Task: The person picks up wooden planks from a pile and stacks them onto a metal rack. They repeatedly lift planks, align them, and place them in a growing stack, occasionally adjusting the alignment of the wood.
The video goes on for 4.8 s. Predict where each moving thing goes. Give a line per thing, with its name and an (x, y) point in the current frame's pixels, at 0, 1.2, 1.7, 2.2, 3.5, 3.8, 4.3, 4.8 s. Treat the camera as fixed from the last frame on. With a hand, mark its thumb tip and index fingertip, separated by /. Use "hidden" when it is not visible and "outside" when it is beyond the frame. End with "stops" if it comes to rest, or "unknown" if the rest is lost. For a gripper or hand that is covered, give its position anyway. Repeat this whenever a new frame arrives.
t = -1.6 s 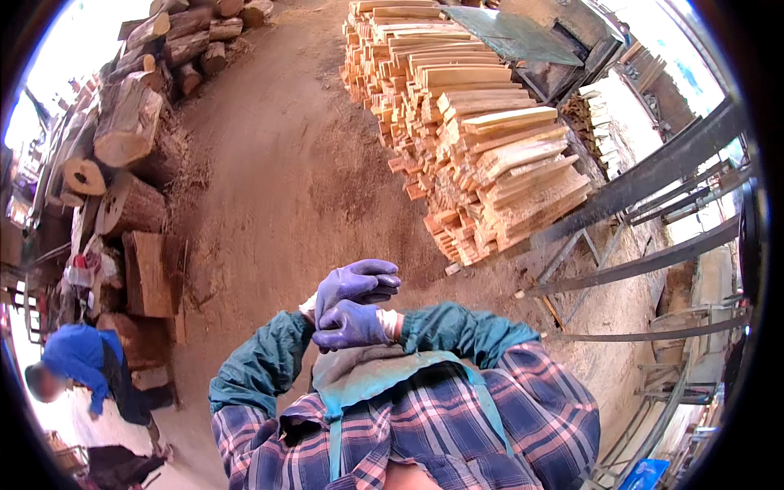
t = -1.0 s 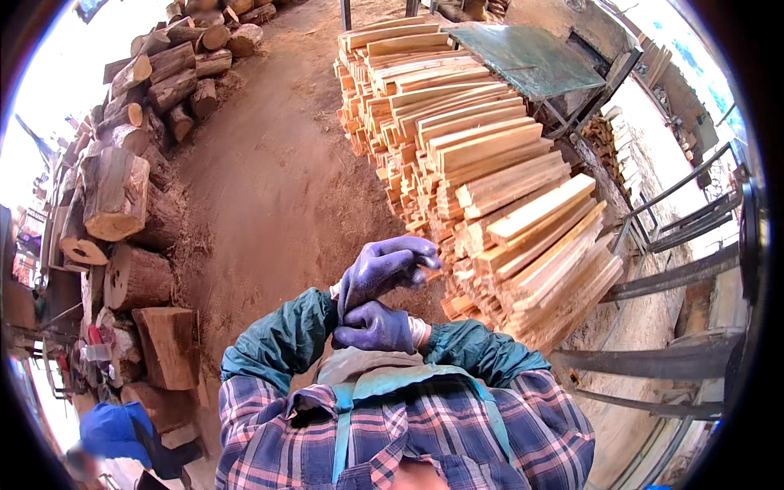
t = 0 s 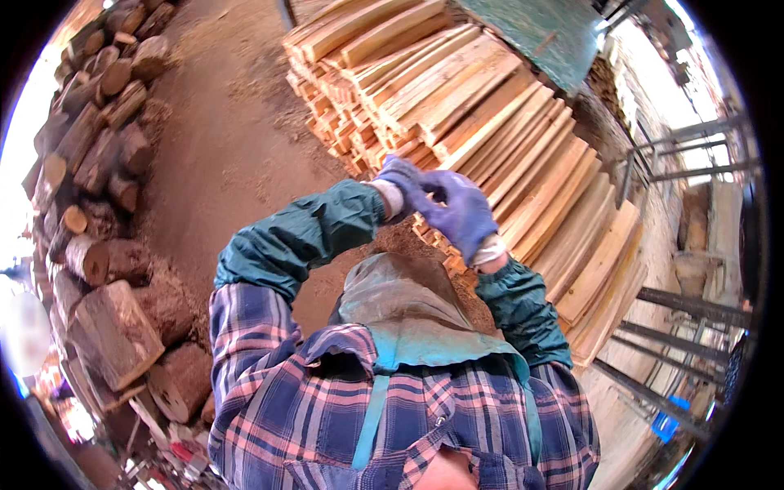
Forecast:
pale flat wooden plank: (365, 24) (365, 24) (372, 26) (392, 27) (508, 269) (515, 270) (512, 273) (516, 262)
left hand: (427, 203)/(427, 191) (367, 62)/(371, 44) (336, 34)/(340, 37) (348, 42)/(353, 35) (491, 239)/(480, 217) (497, 239)/(488, 214) (506, 241)/(497, 202) (500, 245)/(497, 202)
right hand: (413, 197)/(427, 186) (351, 160)/(344, 165) (349, 120)/(341, 126) (355, 126)/(347, 132) (512, 300)/(490, 278) (522, 298)/(495, 274) (520, 299)/(494, 274) (526, 285)/(498, 261)

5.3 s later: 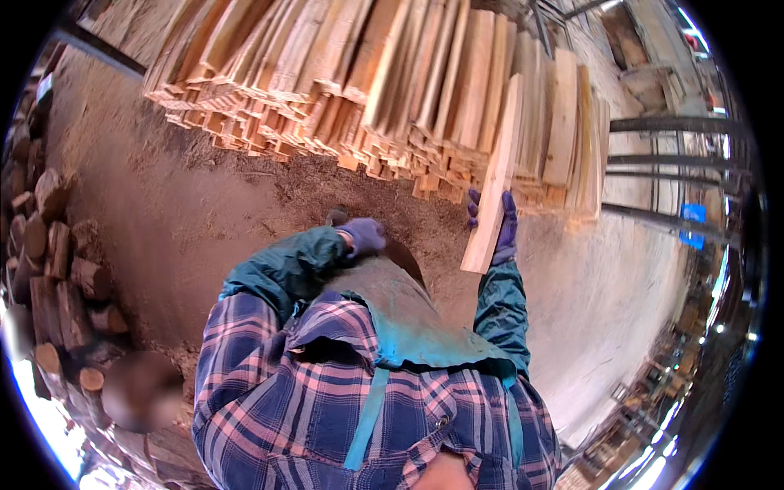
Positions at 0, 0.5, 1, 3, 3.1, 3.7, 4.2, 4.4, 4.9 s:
pale flat wooden plank: (497, 175) (565, 287) (575, 308) (626, 174) (626, 172) (619, 135) (594, 76) (573, 52) (540, 13)
left hand: (383, 242)/(379, 238) (426, 252)/(423, 250) (573, 225)/(583, 214) (632, 177)/(628, 170) (632, 179)/(628, 172) (600, 178)/(596, 180) (602, 168)/(599, 171) (606, 124)/(604, 125) (608, 78)/(603, 79)
right hand: (509, 194)/(482, 187) (561, 312)/(544, 291) (581, 321)/(567, 306) (640, 176)/(634, 180) (639, 174)/(634, 178) (628, 131)/(625, 140) (602, 77)/(600, 80) (585, 58)/(582, 53) (565, 27)/(559, 20)

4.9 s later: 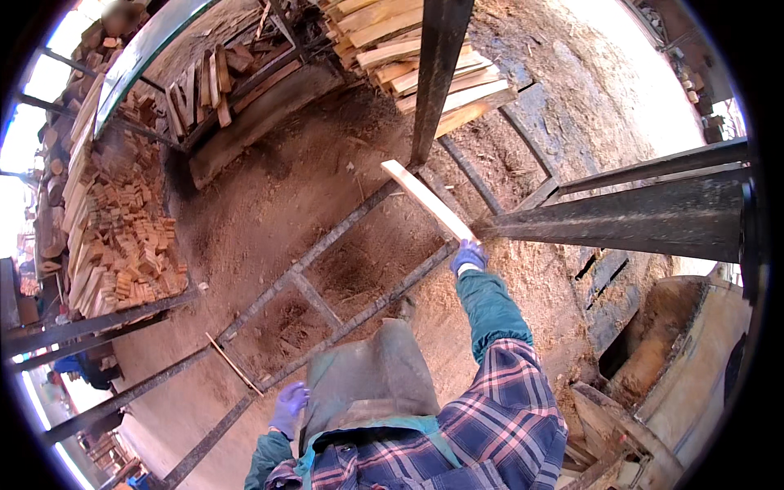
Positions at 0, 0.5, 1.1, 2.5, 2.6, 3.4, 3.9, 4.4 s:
pale flat wooden plank: (431, 203) (411, 169) stops
yellow-orange plank with dark end: hidden (472, 109) (472, 109) (472, 109) (472, 109) (472, 109) (472, 122) (456, 93)
left hand: (302, 394)/(303, 385) (277, 346)/(278, 345) (231, 175)/(235, 177) (261, 134)/(264, 135) (263, 140)/(267, 142) (275, 105)/(280, 108) (266, 115)/(267, 119) (275, 107)/(278, 112)
right hand: (450, 261)/(464, 241) (368, 276)/(376, 271) (342, 127)/(343, 132) (349, 70)/(345, 80) (361, 77)/(358, 90) (394, 70)/(402, 90) (448, 133)/(462, 150) (436, 103)/(441, 113)

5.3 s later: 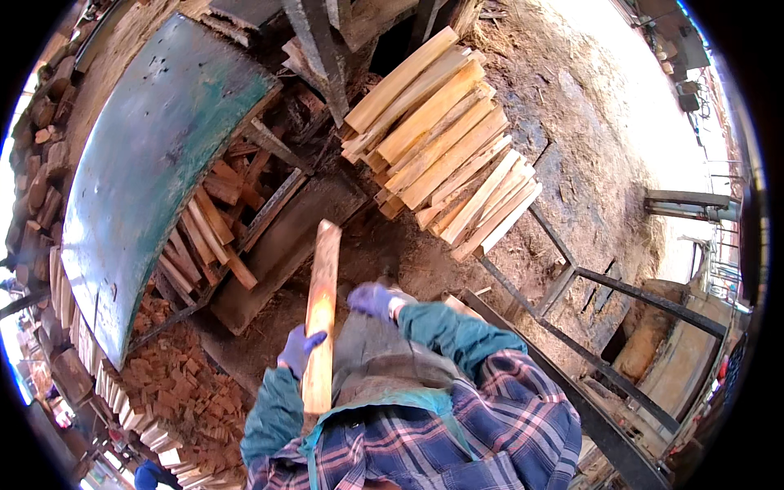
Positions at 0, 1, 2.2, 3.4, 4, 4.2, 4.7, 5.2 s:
yellow-orange plank with dark end: (322, 316) (253, 282) hidden hidden hidden hidden hidden hidden
bundle of bark-edged planks: (423, 120) (423, 120) (419, 123) (436, 133) (434, 134) (423, 135) (438, 147) (481, 169)
left hand: (325, 334)/(319, 331) (255, 288)/(253, 290) (350, 70)/(351, 77) (406, 88)/(411, 94) (378, 94)/(384, 101) (355, 96)/(364, 101) (389, 120)/(401, 118) (486, 150)/(484, 152)
right hand: (349, 298)/(351, 300) (405, 177)/(412, 152) (461, 158)/(461, 166) (472, 180)/(465, 178) (477, 168)/(469, 173) (474, 161)/(461, 174) (478, 186)/(461, 181) (495, 194)/(481, 194)

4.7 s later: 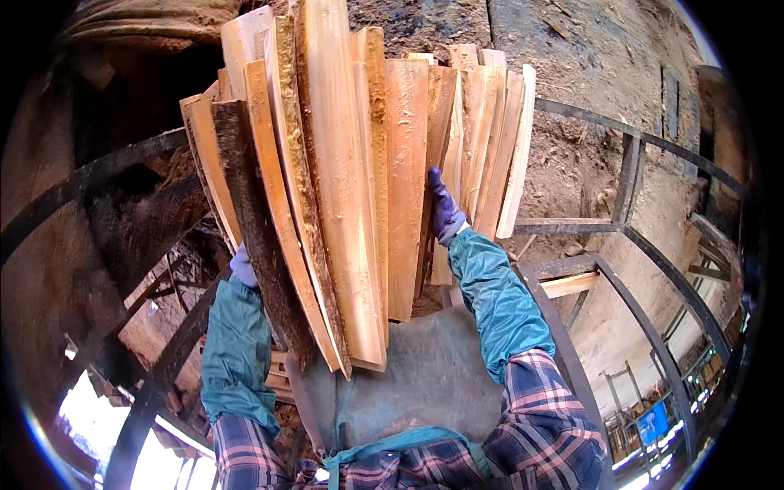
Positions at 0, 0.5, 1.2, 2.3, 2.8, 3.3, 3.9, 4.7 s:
bundle of bark-edged planks: (328, 202) (409, 188) (471, 189) (531, 183) (539, 172) (552, 179) stops
orange wooden slat: hidden hidden (414, 229) (446, 206) (421, 192) (443, 236) (435, 192) hidden
left hand: (248, 251)/(256, 223) (372, 197)/(377, 188) (416, 209)/(397, 188) (465, 216)/(439, 194) (442, 206)/(393, 185) (422, 173)/(456, 171) (374, 187)/(334, 163) (248, 199)/(218, 197)
right hand: (433, 172)/(408, 174) (465, 168)/(448, 166) (544, 140)/(512, 145) (573, 189)/(576, 184) (530, 184)/(570, 178) (464, 272)/(464, 236) (454, 222)/(459, 210) (447, 231)/(479, 208)

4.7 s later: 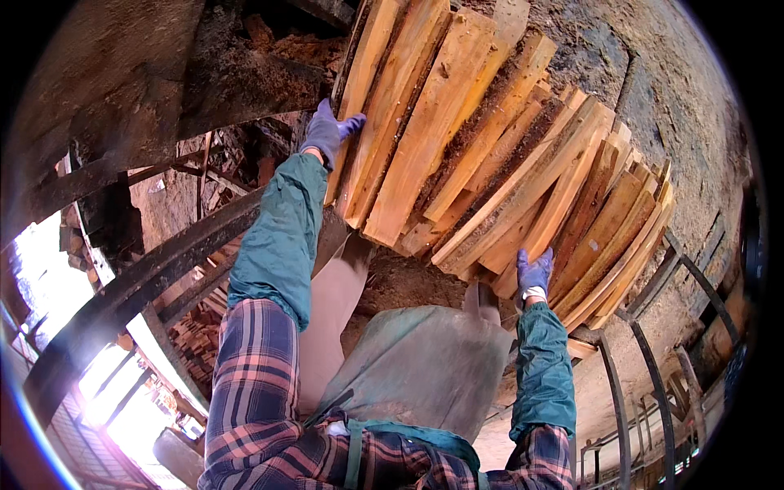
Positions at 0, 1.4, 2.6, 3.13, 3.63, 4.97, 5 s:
yellow-orange plank with dark end: hidden hidden (289, 291) (289, 291) (289, 291) (259, 291) (260, 294)
three light wooden slats: (365, 86) (579, 243) (596, 243) (596, 243) hidden hidden hidden
left hand: (362, 117)/(325, 98) (550, 291)/(541, 273) (448, 372)/(445, 355) (368, 412)/(365, 398) (377, 467)/(382, 458) (303, 319)/(287, 319) (302, 322)/(287, 321)
right hand: (521, 249)/(552, 244) (599, 278)/(583, 262) (544, 302)/(556, 293) (391, 348)/(398, 336) (378, 370)/(381, 364) (239, 252)/(254, 235) (232, 255)/(245, 239)

